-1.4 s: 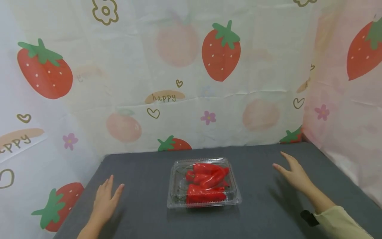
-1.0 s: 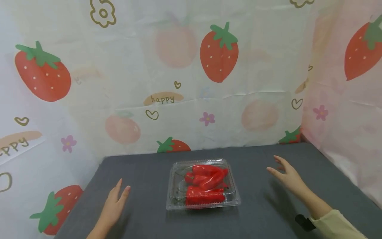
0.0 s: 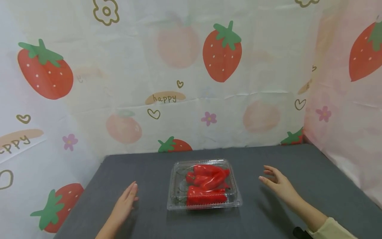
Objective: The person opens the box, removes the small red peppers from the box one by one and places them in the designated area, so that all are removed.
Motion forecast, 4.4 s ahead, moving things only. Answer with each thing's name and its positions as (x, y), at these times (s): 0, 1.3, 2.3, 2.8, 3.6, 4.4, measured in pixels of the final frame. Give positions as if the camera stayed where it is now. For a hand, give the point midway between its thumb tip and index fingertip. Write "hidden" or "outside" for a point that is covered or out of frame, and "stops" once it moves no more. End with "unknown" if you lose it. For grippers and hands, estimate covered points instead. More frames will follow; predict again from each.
left hand: (137, 178) (158, 181) (165, 183) (170, 185) (173, 185) (176, 189)
right hand: (255, 168) (239, 172) (230, 178) (229, 179) (228, 181) (226, 185)

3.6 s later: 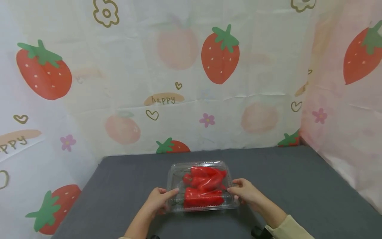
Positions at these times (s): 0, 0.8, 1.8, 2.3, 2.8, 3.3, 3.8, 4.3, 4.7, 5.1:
left hand: (171, 186) (174, 190) (174, 191) (174, 191) (173, 189) (171, 197) (171, 202) (174, 203) (168, 201) (169, 202)
right hand: (225, 181) (224, 186) (226, 193) (227, 197) (226, 197) (226, 197) (226, 198) (227, 197) (227, 197) (229, 199)

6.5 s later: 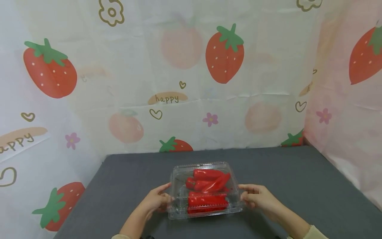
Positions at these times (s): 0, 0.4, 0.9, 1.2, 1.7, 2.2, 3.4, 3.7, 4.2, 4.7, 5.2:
clear plastic clamshell box: (205, 191) (204, 189) (205, 190) (204, 189) (204, 188) (205, 186) (203, 183) stops
right hand: (233, 185) (232, 179) (232, 174) (231, 171) (230, 162) (228, 157) (224, 150) (222, 147) (222, 152) (221, 156) (219, 158)

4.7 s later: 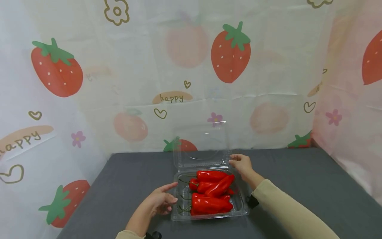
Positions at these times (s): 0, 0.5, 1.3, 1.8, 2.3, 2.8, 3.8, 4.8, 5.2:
right hand: (225, 157) (224, 158) (226, 162) (223, 162) (228, 162) (225, 162) (216, 178) (216, 184) (218, 178)

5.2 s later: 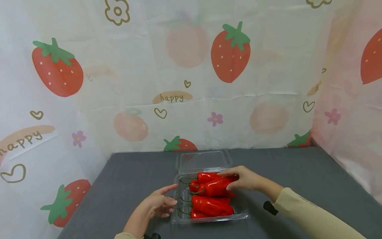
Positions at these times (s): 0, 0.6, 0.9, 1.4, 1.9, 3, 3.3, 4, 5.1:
red pepper: (220, 187) (224, 175) (228, 169) (233, 165) (237, 163) (243, 161) (246, 161) (248, 161) (246, 165)
right hand: (218, 177) (222, 169) (224, 165) (228, 160) (231, 155) (238, 152) (241, 152) (242, 153) (241, 156)

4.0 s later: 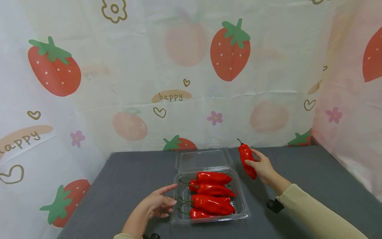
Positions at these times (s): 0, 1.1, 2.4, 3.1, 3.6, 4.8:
right hand: (242, 152) (241, 156) (240, 158) (243, 160) (240, 161) (227, 173)

